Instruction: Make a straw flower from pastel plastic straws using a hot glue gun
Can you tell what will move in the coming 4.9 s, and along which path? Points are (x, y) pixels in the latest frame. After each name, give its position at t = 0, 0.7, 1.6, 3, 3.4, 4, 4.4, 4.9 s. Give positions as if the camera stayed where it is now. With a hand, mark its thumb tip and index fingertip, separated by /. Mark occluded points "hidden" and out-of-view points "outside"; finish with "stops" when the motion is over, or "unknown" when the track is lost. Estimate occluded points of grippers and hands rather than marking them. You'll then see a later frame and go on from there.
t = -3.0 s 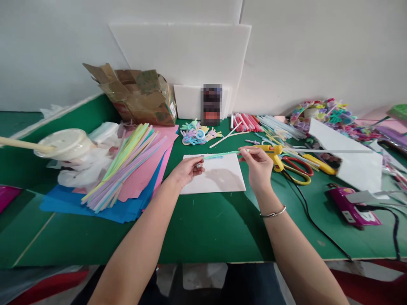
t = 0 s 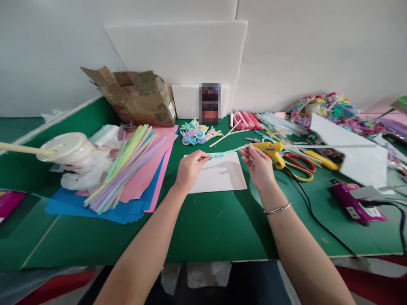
mint green pipe cleaner: (229, 152) (228, 153) (228, 152) (226, 153) (226, 152) (222, 173) (216, 190) (216, 190)
light blue pipe cleaner: (217, 157) (217, 157) (217, 157) (217, 157) (217, 157) (211, 160) (222, 155) (231, 154)
left hand: (208, 157)/(209, 159) (208, 157)/(210, 160) (206, 154)/(207, 158) (204, 162)/(201, 162) (202, 151)/(203, 158) (197, 163)/(198, 162) (208, 160)/(210, 160) (214, 156)/(211, 154)
right hand: (249, 142)/(248, 148) (249, 143)/(247, 147) (249, 144)/(249, 150) (250, 146)/(248, 150) (250, 144)/(248, 149) (235, 153)/(239, 155) (223, 158)/(221, 159) (230, 153)/(229, 155)

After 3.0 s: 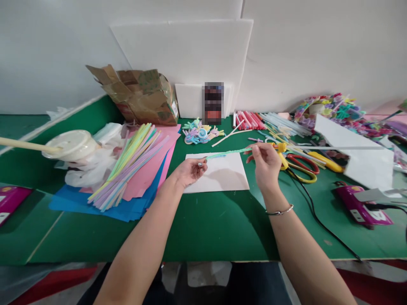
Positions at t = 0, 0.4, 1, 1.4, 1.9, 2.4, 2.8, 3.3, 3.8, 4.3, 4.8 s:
mint green pipe cleaner: (229, 152) (229, 151) (224, 173) (217, 190) stops
light blue pipe cleaner: (218, 157) (218, 157) (213, 160) (225, 154) (233, 154) (230, 140) (223, 138) (224, 137) (226, 134) (227, 133) (227, 131)
left hand: (206, 161)/(204, 161) (205, 150)/(205, 157) (199, 162)/(200, 162) (211, 159)/(212, 159) (216, 155)/(214, 153) (213, 141)/(210, 141) (208, 138)/(207, 142) (203, 135)/(205, 140) (214, 143)/(211, 147) stops
right hand: (254, 146)/(252, 150) (253, 144)/(251, 148) (238, 152)/(241, 155) (225, 158)/(223, 159) (233, 152)/(231, 154) (224, 140)/(223, 143) (220, 137)/(218, 142) (219, 136)/(216, 143) (223, 136)/(220, 141) stops

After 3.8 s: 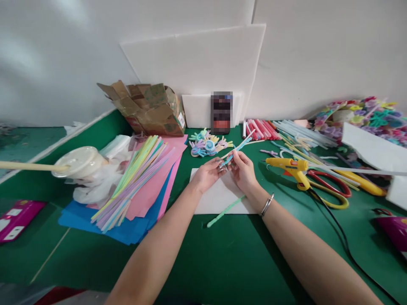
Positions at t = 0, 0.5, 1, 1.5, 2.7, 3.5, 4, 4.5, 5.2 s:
light blue pipe cleaner: (236, 150) (237, 148) (238, 146) (238, 152) (242, 171) (234, 174) (235, 175) (237, 173) (224, 178)
left hand: (222, 159)/(220, 163) (225, 157)/(223, 162) (222, 160)/(222, 163) (226, 168)/(220, 173) (224, 174)/(225, 178) (222, 175)/(223, 174) (223, 174)/(219, 178) (224, 176)/(221, 179) (223, 186)/(222, 189)
right hand: (233, 152)/(229, 157) (235, 150)/(228, 153) (233, 150)/(227, 156) (229, 160)/(225, 166) (231, 174)/(228, 177) (228, 178)/(228, 184) (229, 176)/(229, 184) (229, 176)/(230, 185) (225, 182)/(220, 186)

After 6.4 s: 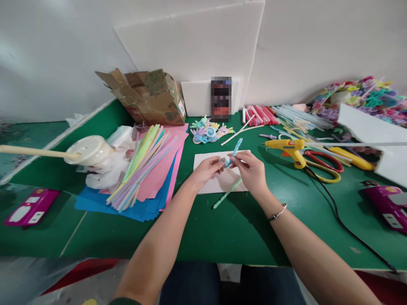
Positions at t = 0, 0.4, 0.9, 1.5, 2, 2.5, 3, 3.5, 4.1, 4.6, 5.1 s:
left hand: (228, 159)/(222, 168) (228, 160)/(224, 168) (225, 156)/(226, 160) (223, 155)/(220, 158) (223, 156)/(220, 158) (226, 159)/(224, 162) (227, 160)/(224, 162) (226, 159)/(222, 157) stops
right hand: (232, 158)/(227, 159) (230, 159)/(226, 161) (232, 156)/(230, 158) (229, 158)/(230, 160) (228, 158)/(228, 161) (230, 157)/(226, 158) (230, 159)/(224, 160) (231, 159)/(225, 162) (231, 160)/(225, 163) (230, 161)/(225, 168) (230, 159)/(224, 162)

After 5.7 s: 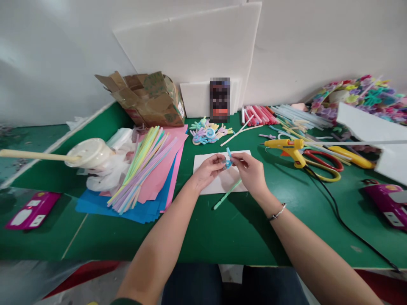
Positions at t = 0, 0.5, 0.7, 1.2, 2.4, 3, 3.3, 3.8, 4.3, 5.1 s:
mint green pipe cleaner: (227, 194) (227, 194) (227, 194) (227, 194) (244, 157) (242, 162) (246, 155) (228, 173) (242, 160) (238, 162)
light blue pipe cleaner: (228, 160) (228, 158) (228, 157) (227, 158) (221, 170) stops
left hand: (229, 163)/(224, 160) (225, 159)/(220, 155) (224, 157)/(220, 154) (226, 157)/(223, 157) (220, 167)/(224, 166) (218, 170)/(221, 170) (222, 170)/(226, 173) (215, 163)/(216, 161) (222, 172)/(224, 173) (217, 169)/(215, 173)
right hand: (232, 159)/(228, 159) (233, 157)/(231, 156) (233, 156)/(233, 155) (233, 156)/(231, 155) (242, 157)/(245, 159) (234, 165)/(234, 165) (242, 157)/(243, 161) (230, 174)/(229, 177) (256, 150)/(248, 156) (250, 157)/(242, 160)

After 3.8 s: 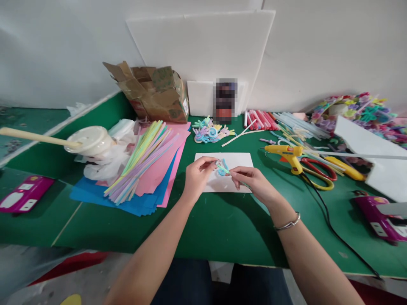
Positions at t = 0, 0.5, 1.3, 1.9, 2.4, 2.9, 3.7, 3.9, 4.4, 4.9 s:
mint green pipe cleaner: (229, 172) (243, 161) (240, 162) (221, 164) (219, 167) (225, 173) (227, 169) (227, 166) (231, 163) (227, 166)
left hand: (217, 162)/(218, 160) (222, 172)/(223, 173) (217, 168)/(215, 172) (206, 156)/(211, 164) (209, 155)/(212, 162) (220, 167)/(219, 178) (222, 163)/(226, 171) (219, 161)/(220, 158) (219, 162)/(221, 162) (217, 159)/(218, 159)
right hand: (231, 173)/(230, 176) (258, 152)/(250, 157) (252, 159)/(244, 161) (236, 168)/(229, 170) (231, 169)/(227, 174) (232, 167)/(233, 173) (236, 163)/(237, 169) (240, 161)/(241, 168) (245, 158)/(244, 164) (234, 164)/(235, 170)

